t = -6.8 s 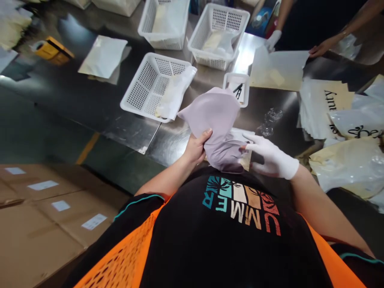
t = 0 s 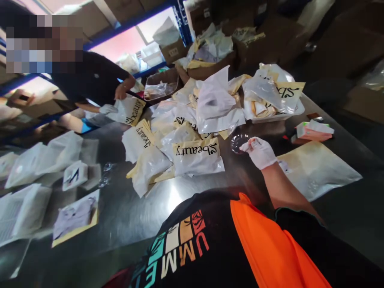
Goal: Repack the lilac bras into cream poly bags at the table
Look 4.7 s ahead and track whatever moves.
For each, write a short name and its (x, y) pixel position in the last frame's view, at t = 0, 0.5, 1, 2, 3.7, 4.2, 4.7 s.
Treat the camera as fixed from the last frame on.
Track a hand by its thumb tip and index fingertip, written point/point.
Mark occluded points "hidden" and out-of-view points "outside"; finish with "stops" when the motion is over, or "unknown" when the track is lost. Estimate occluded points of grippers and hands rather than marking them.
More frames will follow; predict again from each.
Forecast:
lilac bra: (74, 216) (74, 216) (74, 216) (74, 216) (76, 216) (82, 213) (80, 212)
clear plastic bra insert: (239, 144) (176, 172) (97, 282) (55, 240) (80, 208) (75, 212) (73, 211)
right hand: (250, 139)/(250, 144) (177, 181)/(181, 182) (117, 275)/(123, 271) (51, 233)/(52, 231) (78, 199)/(83, 200) (76, 209)/(82, 207) (69, 213)/(74, 211)

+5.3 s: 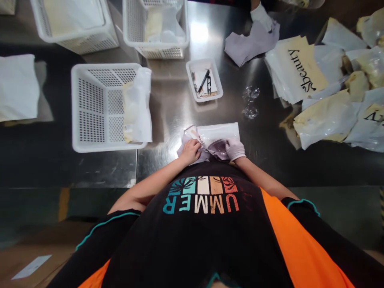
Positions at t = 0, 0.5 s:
right hand: (226, 143)/(227, 142) (219, 141)/(218, 133)

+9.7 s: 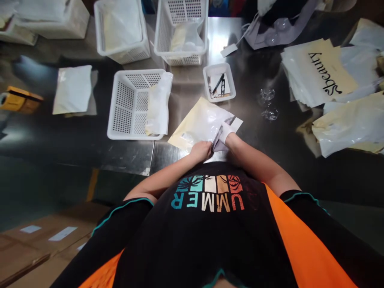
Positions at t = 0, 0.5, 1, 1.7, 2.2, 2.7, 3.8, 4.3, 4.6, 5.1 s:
lilac bra: (217, 136) (217, 141) (212, 134) (205, 136) (217, 152) (229, 149) hidden hidden hidden hidden
cream poly bag: (201, 128) (199, 126) (198, 126) (201, 132) (216, 151) (228, 150) (161, 140) (162, 118) (155, 123) (155, 123)
cream poly bag with white label: (350, 125) (350, 125) (350, 125) (350, 125) (350, 125) (350, 125) (350, 125) (356, 132) (364, 137) outside
left hand: (209, 150)/(209, 148) (206, 147)/(206, 147) (201, 142)/(201, 144) (193, 139)/(186, 142) (195, 149)/(191, 150) (211, 172)/(209, 164) (40, 87)/(62, 119) (162, 149)/(160, 151) (192, 165)/(191, 165) (232, 146)/(221, 129)

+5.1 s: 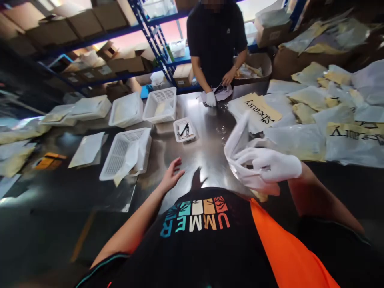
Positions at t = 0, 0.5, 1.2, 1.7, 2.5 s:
cream poly bag with white label: (249, 156) (223, 195) (221, 195) (212, 199) (208, 193)
left hand: (184, 170)/(181, 158) (184, 211)/(194, 196) (185, 207)/(189, 206) (184, 213)/(189, 213) (180, 209)/(187, 205)
right hand: (255, 174)/(259, 178) (253, 210)/(258, 214) (250, 208)/(243, 196) (251, 217)/(242, 213) (246, 194)/(245, 200)

